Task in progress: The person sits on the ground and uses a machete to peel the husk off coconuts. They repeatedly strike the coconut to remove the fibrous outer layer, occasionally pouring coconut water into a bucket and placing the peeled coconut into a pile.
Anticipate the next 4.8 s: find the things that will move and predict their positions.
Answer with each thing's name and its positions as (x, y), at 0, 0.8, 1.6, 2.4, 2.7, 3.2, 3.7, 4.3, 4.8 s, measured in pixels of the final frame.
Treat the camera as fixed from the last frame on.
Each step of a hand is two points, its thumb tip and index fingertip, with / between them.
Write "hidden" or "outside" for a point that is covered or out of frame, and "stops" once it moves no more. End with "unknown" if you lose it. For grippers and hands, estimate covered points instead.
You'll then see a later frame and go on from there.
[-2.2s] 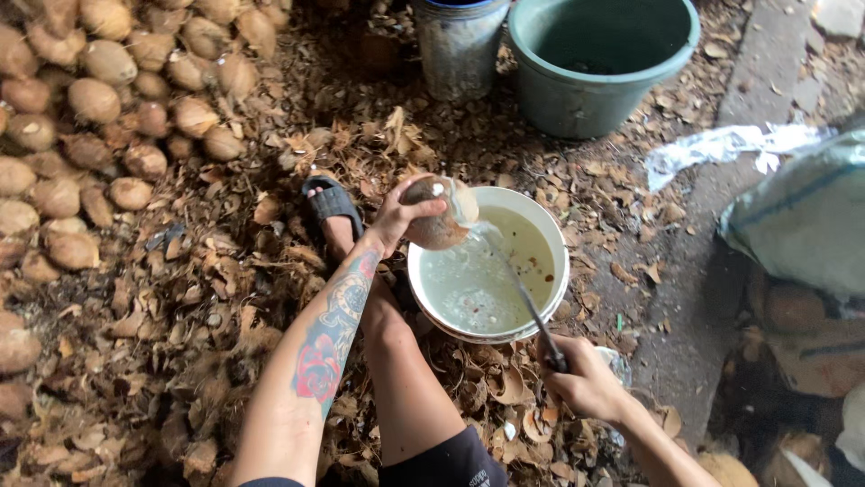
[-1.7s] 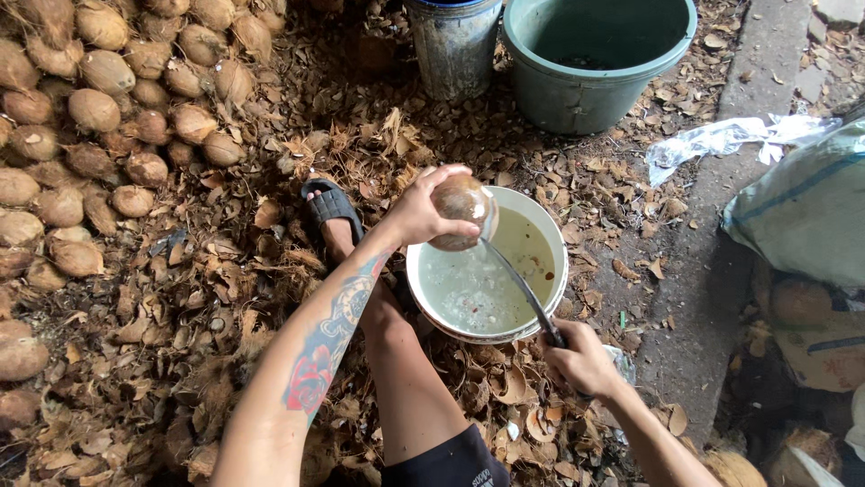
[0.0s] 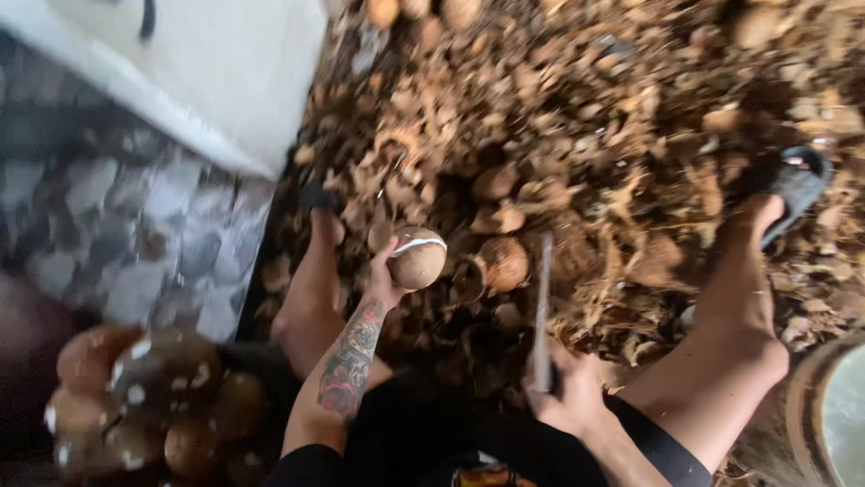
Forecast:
curved machete with black handle: (543, 318) (483, 317) (481, 329) (465, 338) (499, 337) (494, 335) (494, 307) (520, 219) (502, 235)
pale brown coconut with white spots: (416, 258) (441, 286) (446, 287) (439, 284) (437, 299) (442, 291) (431, 281) (443, 282) (436, 267)
left hand: (396, 242)/(412, 243) (421, 258)/(431, 261) (439, 264)/(435, 269) (415, 265)/(440, 269) (405, 268)/(436, 268) (412, 261)/(440, 269) (400, 261)/(426, 264) (424, 259)/(435, 267) (416, 246)/(423, 245)
right hand: (537, 386)/(535, 373) (493, 374)/(500, 370) (501, 382)/(505, 369) (491, 390)/(497, 375) (501, 392)/(506, 374) (503, 388)/(506, 363) (509, 363)/(517, 348) (521, 264)/(540, 247) (450, 274)/(455, 250)

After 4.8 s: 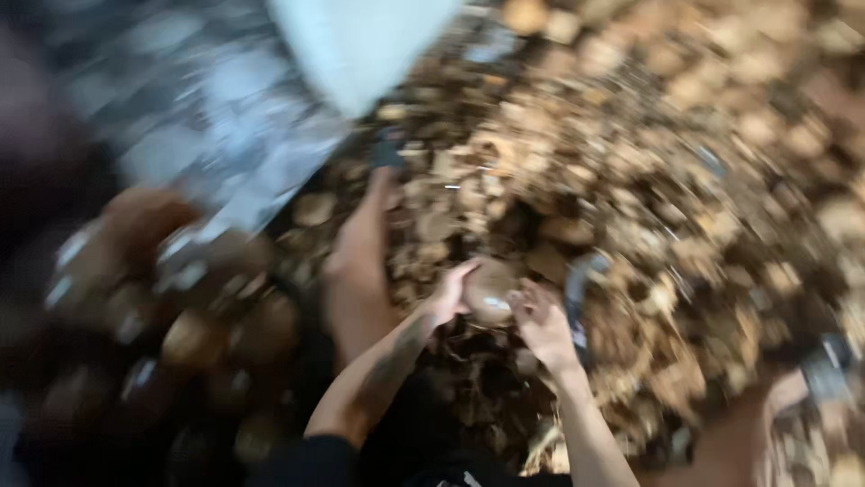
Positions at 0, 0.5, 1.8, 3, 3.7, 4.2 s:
curved machete with black handle: (577, 300) hidden hidden (577, 313) (618, 334) (642, 355)
pale brown coconut with white spots: (491, 292) (351, 181) (117, 437) hidden hidden hidden
left hand: (487, 264)/(487, 265) (291, 159)/(301, 137) outside/(31, 408) (491, 275)/(500, 268) (510, 308)/(521, 282) (509, 297)/(520, 277)
right hand: (510, 308)/(521, 288) (364, 222)/(396, 179) (143, 457)/(171, 415) (554, 379)/(582, 368) (583, 383)/(600, 361) (599, 388)/(607, 377)

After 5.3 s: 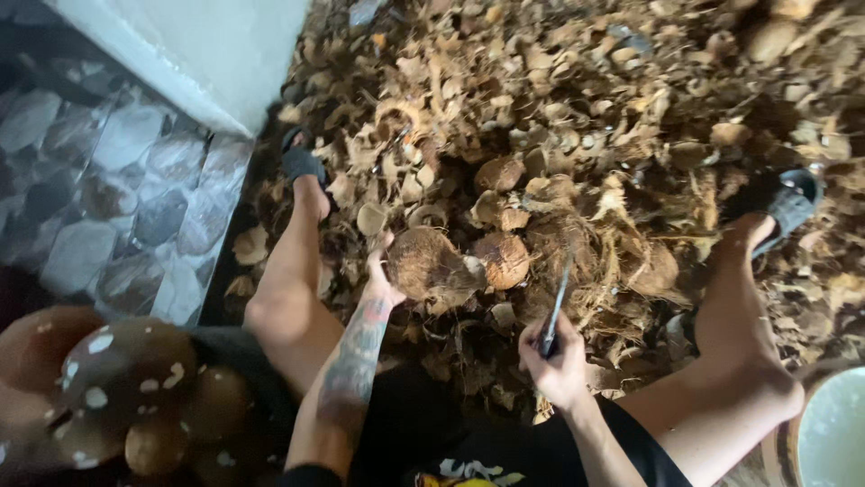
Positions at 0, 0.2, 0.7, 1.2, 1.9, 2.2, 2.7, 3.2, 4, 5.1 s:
curved machete with black handle: (557, 304) (569, 306) (476, 330) (487, 329) (486, 332) (640, 372) (523, 339) (500, 342) (578, 317) (470, 337)
reddish-brown coconut: (420, 262) (430, 273) (427, 292) (437, 288) (443, 304) (440, 300) (433, 294) (432, 292) (434, 289) (421, 288)
left hand: (387, 243)/(410, 244) (397, 258)/(431, 244) (428, 280)/(432, 264) (430, 266)/(433, 273) (417, 314)/(435, 279) (434, 296)/(441, 277) (421, 295)/(433, 272) (411, 279)/(438, 281) (411, 272)/(425, 275) (399, 268)/(416, 271)
right hand: (523, 350)/(528, 346) (518, 361)/(531, 373) (476, 387)/(483, 393) (490, 377)/(496, 380) (506, 386)/(506, 394) (524, 418)/(524, 429) (507, 410)/(514, 427) (499, 409)/(507, 428) (528, 398)/(529, 411) (484, 372)/(495, 371)

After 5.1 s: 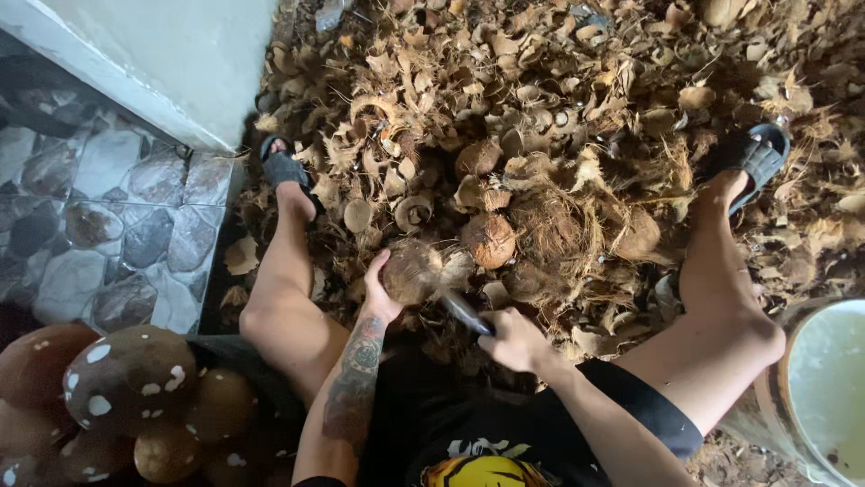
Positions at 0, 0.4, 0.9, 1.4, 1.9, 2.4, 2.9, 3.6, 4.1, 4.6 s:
curved machete with black handle: (462, 311) (513, 283) (508, 288) (451, 314) (453, 310) (461, 316) (624, 423) (465, 311) (454, 319) (599, 427)
right hand: (479, 343)/(490, 341) (495, 346)/(500, 357) (490, 357)/(499, 358) (472, 374)/(474, 375) (473, 371)/(479, 378) (479, 365)/(485, 381) (483, 383)/(487, 390) (470, 362)/(481, 367) (476, 361)/(478, 364) (477, 370)/(478, 378)

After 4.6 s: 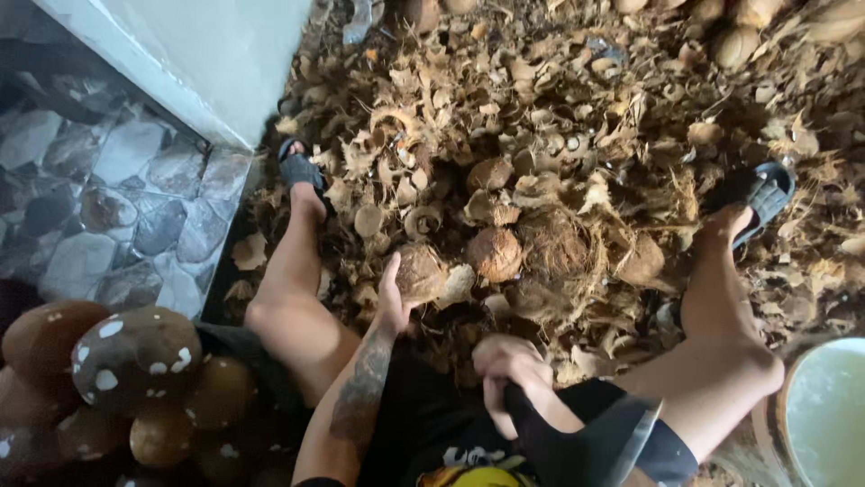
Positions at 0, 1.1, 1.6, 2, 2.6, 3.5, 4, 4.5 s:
curved machete with black handle: (601, 440) (627, 316) (466, 324) (651, 328) (477, 344) (522, 324) (505, 323) (474, 322)
left hand: (397, 259)/(416, 259) (396, 263)/(413, 262) (405, 261)/(427, 260) (401, 257)/(426, 257) (430, 273)/(438, 255) (404, 261)/(419, 261) (388, 265)/(410, 261) (413, 263)/(419, 258)
right hand: (482, 375)/(483, 383) (515, 374)/(521, 387) (495, 381)/(497, 374) (547, 410)/(520, 426) (469, 377)/(473, 389) (504, 371)/(507, 377) (509, 377)/(516, 393) (479, 379)/(489, 388)

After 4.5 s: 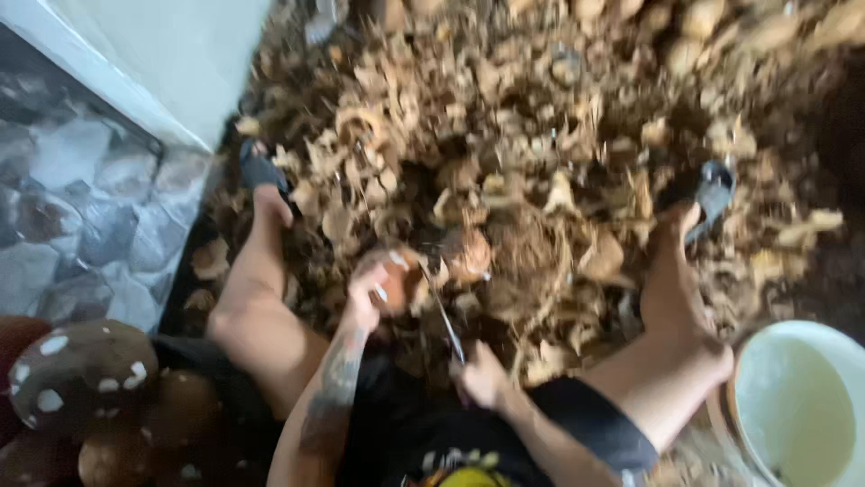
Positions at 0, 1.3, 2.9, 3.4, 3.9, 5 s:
curved machete with black handle: (447, 322) (444, 324) (505, 317) (461, 299) (592, 293) (466, 306)
reddish-brown coconut: (391, 280) (396, 282) (399, 281) (397, 283) (442, 218) (430, 254)
left hand: (385, 266)/(391, 261) (377, 262)/(391, 261) (382, 263)/(403, 265) (371, 269)/(403, 268) (416, 202)/(443, 204) (415, 235)/(423, 243)
right hand: (454, 379)/(463, 387) (454, 377)/(465, 397) (479, 372)/(485, 381) (474, 373)/(474, 375) (550, 370)/(554, 383) (501, 355)/(505, 347)

